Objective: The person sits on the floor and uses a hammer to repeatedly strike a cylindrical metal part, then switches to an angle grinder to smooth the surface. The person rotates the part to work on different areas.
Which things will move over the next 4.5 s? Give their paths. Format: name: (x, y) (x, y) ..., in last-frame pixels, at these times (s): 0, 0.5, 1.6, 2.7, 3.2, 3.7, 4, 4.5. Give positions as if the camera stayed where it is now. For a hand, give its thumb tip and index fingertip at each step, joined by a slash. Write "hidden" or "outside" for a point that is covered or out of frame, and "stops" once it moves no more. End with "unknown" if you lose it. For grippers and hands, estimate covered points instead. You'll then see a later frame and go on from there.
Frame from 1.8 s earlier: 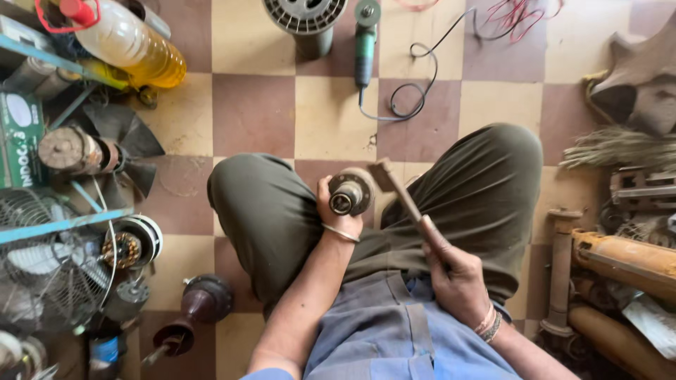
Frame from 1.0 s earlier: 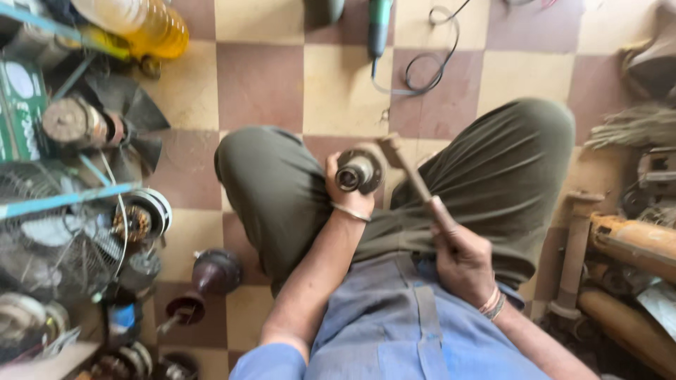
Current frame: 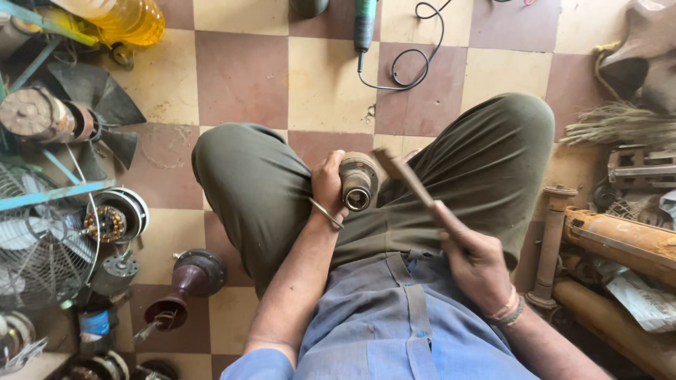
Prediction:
rusty cylindrical metal part: (358, 180) (366, 192) (360, 215) (374, 219) (374, 215) (370, 215) (368, 219) (364, 216)
long-handled metal hammer: (423, 194) (419, 208) (416, 218) (442, 213) (437, 216) (431, 211) stops
left hand: (338, 149)/(348, 154) (353, 160)/(368, 165) (346, 173)/(354, 183) (371, 151)/(373, 176) (373, 148)/(374, 182) (382, 157)/(382, 145) (372, 152)/(367, 186) (367, 143)/(371, 164)
right hand: (440, 239)/(437, 207) (449, 250)/(440, 218) (447, 255)/(431, 225) (477, 245)/(453, 212) (483, 246)/(453, 215) (465, 242)/(450, 210) stops

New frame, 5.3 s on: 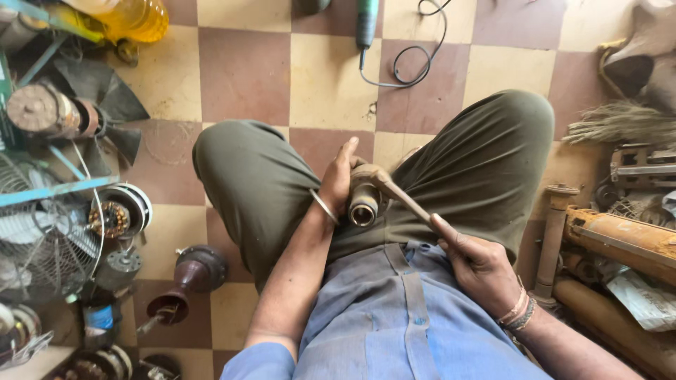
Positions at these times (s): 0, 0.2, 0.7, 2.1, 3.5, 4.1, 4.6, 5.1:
rusty cylindrical metal part: (365, 196) (367, 194) (363, 188) (354, 176) (363, 196) (367, 197) (363, 196) (362, 193)
long-handled metal hammer: (417, 210) (435, 206) (433, 207) (467, 256) (402, 224) stops
left hand: (352, 138)/(374, 168) (349, 137)/(367, 167) (341, 134)/(362, 159) (327, 155)/(340, 166) (331, 178)/(349, 181) (335, 178)/(355, 182) (334, 176)/(353, 177) (336, 174)/(357, 175)
right hand: (445, 248)/(438, 217) (451, 239)/(449, 212) (448, 239)/(446, 212) (464, 280)/(459, 281) (422, 258)/(413, 224) (427, 256)/(418, 226) stops

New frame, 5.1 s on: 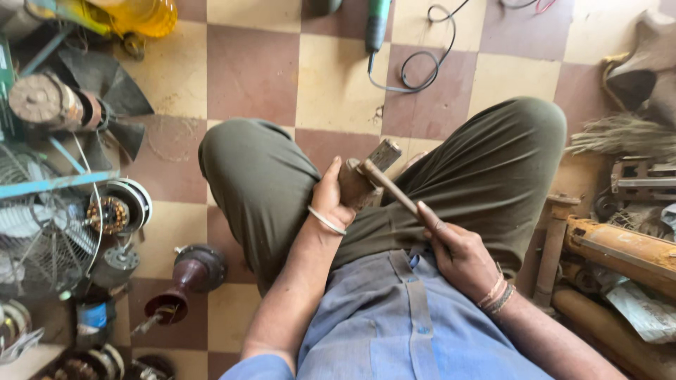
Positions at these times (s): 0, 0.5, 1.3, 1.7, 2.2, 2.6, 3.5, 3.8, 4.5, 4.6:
rusty cylindrical metal part: (365, 175) (376, 179) (402, 197) (402, 192) (372, 182) (370, 181) stops
long-handled metal hammer: (410, 205) (463, 188) (460, 169) (458, 153) (419, 205) (420, 201) (415, 205) (421, 204) (422, 211) (413, 210)
left hand: (340, 155)/(361, 157) (349, 154)/(367, 160) (365, 170)/(369, 176) (368, 171)/(389, 174) (342, 167)/(365, 169) (339, 167)/(359, 167) (339, 167)/(362, 165) stops
right hand: (433, 237)/(422, 204) (439, 216)/(447, 180) (446, 195)/(437, 177) (459, 178)/(453, 168) (435, 239)/(430, 203) (433, 235)/(432, 201) (432, 238)/(428, 205) (439, 236)/(436, 205) (439, 238)/(436, 205) (433, 242)/(426, 208)

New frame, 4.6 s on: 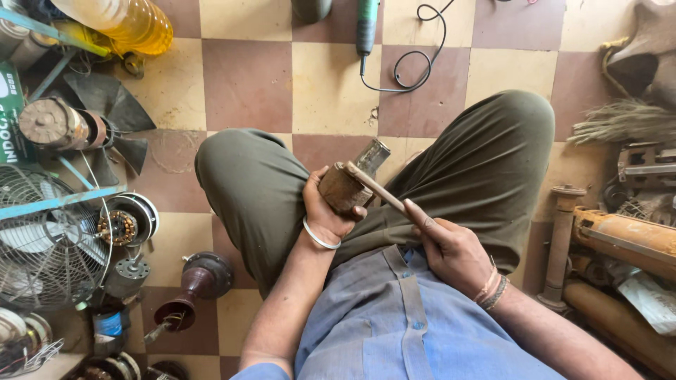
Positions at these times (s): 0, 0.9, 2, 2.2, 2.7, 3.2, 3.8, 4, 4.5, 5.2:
rusty cylindrical metal part: (352, 179) (352, 178) (352, 179) (351, 177) (351, 176) (345, 177) (343, 176) (342, 180) (343, 186) (340, 189)
left hand: (325, 167)/(350, 165) (322, 165)/(350, 161) (324, 163)/(352, 160) (319, 164)/(349, 161) (326, 177)/(327, 163) (330, 188)/(320, 165) (334, 193)/(318, 169) (341, 202)/(316, 175) (352, 208)/(321, 186) (343, 211)/(311, 186)
right hand: (420, 236)/(409, 202) (421, 231)/(413, 196) (426, 230)/(418, 197) (423, 232)/(414, 199) (417, 231)/(411, 197) (417, 238)/(411, 206) (419, 239)/(413, 205) (419, 242)/(410, 208) (425, 245)/(415, 212) (426, 243)/(421, 210)

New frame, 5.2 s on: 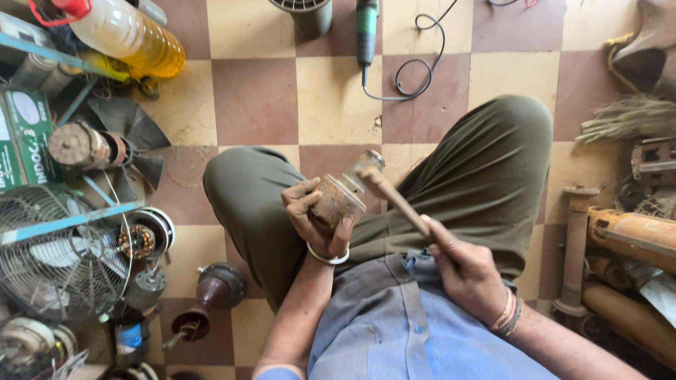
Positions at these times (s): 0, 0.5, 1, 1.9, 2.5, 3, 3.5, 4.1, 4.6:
rusty cylindrical metal part: (345, 194) (345, 192) (336, 191) (375, 230) (375, 192) (342, 174) stops
long-handled metal hammer: (412, 215) (407, 219) (404, 217) (428, 166) (436, 150) (395, 198) (402, 193) (389, 197) (380, 193)
left hand: (348, 216)/(318, 192) (349, 215)/(318, 193) (325, 205)/(308, 184) (386, 266)/(348, 239) (355, 187)/(357, 173) (347, 189)/(319, 165) (351, 185)/(321, 164) (317, 179)/(314, 161) (307, 169)/(329, 159)
right hand: (432, 245)/(425, 213) (430, 248)/(423, 215) (428, 246)/(421, 214) (419, 203)/(412, 191) (434, 177)/(434, 165) (421, 234)/(413, 202) (426, 224)/(417, 195) (418, 229)/(404, 197) (413, 224)/(393, 190)

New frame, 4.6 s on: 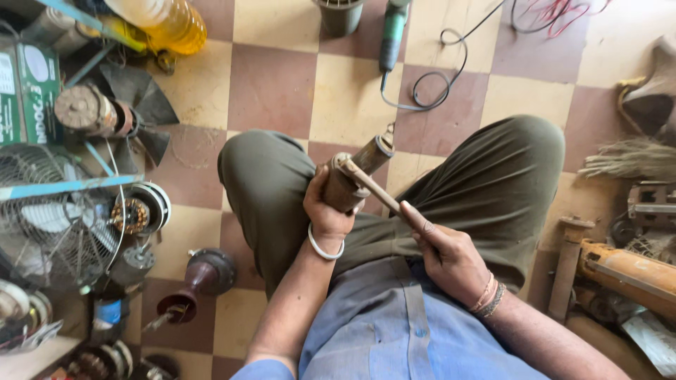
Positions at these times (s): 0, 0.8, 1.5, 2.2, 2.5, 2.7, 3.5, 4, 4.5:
long-handled metal hammer: (392, 204) (392, 201) (412, 204) (405, 197) (402, 194) (396, 197) (396, 197) (392, 199) (390, 199)
left hand: (321, 169)/(343, 163) (323, 165)/(345, 162) (330, 157)/(355, 158) (329, 165)/(339, 159) (331, 173)/(326, 159) (333, 179)/(324, 159) (329, 179)/(329, 158) (321, 169)/(330, 159) (316, 168)/(327, 162)
right hand: (420, 239)/(406, 203) (419, 237)/(406, 201) (439, 230)/(429, 198) (428, 234)/(419, 199) (423, 230)/(418, 197) (420, 234)/(413, 202) (420, 237)/(415, 204) (418, 239)/(409, 204) (417, 237)/(408, 204)

